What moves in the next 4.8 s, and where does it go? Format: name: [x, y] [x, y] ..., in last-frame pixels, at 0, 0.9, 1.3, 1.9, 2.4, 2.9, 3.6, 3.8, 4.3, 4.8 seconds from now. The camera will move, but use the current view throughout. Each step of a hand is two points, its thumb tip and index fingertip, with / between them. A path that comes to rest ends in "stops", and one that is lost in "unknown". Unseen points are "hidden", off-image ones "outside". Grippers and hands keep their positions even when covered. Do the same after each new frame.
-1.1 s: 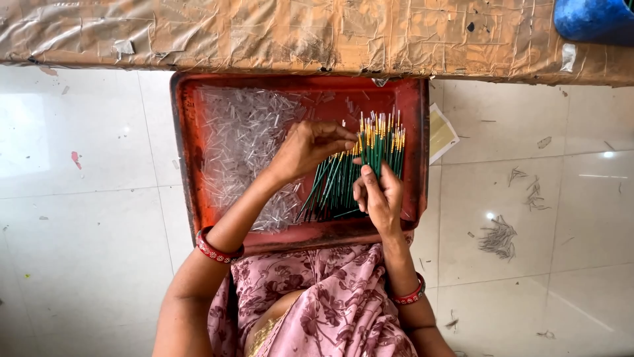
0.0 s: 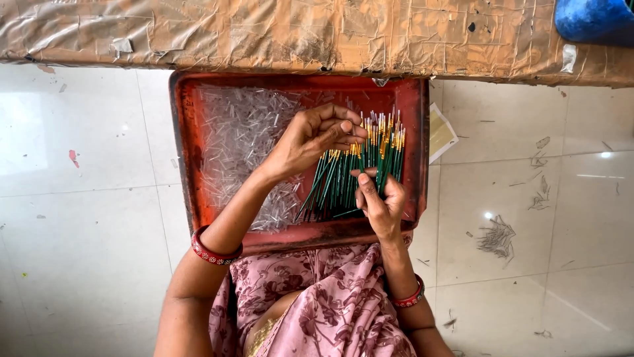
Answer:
small bunch of green paintbrushes: [379, 163] [375, 159] [375, 164] [426, 152] [379, 152] [380, 162] [381, 166] [384, 165] [387, 154] [384, 167]
left hand: [345, 125]/[357, 124] [351, 138]/[356, 130] [346, 131]/[357, 127] [310, 158]/[313, 158] [300, 161]/[301, 166] [325, 137]/[329, 132] [353, 140]/[365, 136] [359, 151]/[365, 144] [350, 147]/[349, 134] [350, 127]/[362, 124]
right hand: [364, 176]/[355, 176] [366, 172]/[356, 166] [358, 179]/[350, 175] [406, 161]/[404, 149] [377, 166]/[370, 153] [366, 177]/[359, 173] [367, 179]/[354, 181] [368, 176]/[355, 176] [381, 167]/[372, 161] [365, 181]/[357, 173]

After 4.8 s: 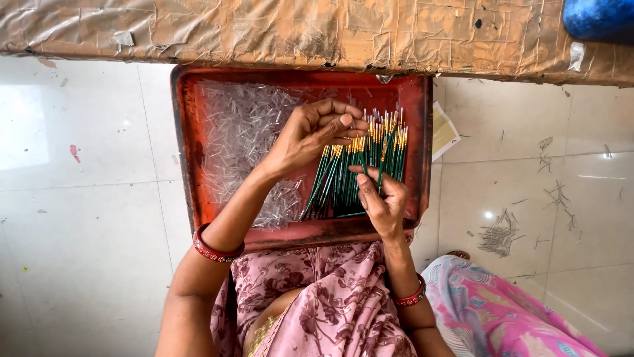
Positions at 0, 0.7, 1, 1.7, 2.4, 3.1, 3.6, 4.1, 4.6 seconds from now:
small bunch of green paintbrushes: [380, 162] [379, 153] [368, 163] [365, 164] hidden hidden hidden hidden hidden
large bundle of green paintbrushes: [355, 172] [355, 172] [355, 172] [355, 172] [355, 156] [348, 166] [360, 161] [372, 161] [364, 157]
left hand: [346, 120]/[359, 117] [343, 134]/[340, 123] [352, 129]/[360, 125] [347, 122]/[351, 121] [332, 171]/[308, 166] [340, 173]/[317, 165] [344, 170]/[327, 165] [349, 198]/[350, 193] [382, 201]/[393, 122]
right hand: [361, 175]/[354, 168] [376, 167]/[367, 158] [366, 176]/[361, 167] [361, 177]/[356, 167] [380, 206]/[373, 196] [381, 176]/[400, 150] [339, 191]/[376, 167] [374, 180]/[384, 164] [394, 171]/[382, 147]

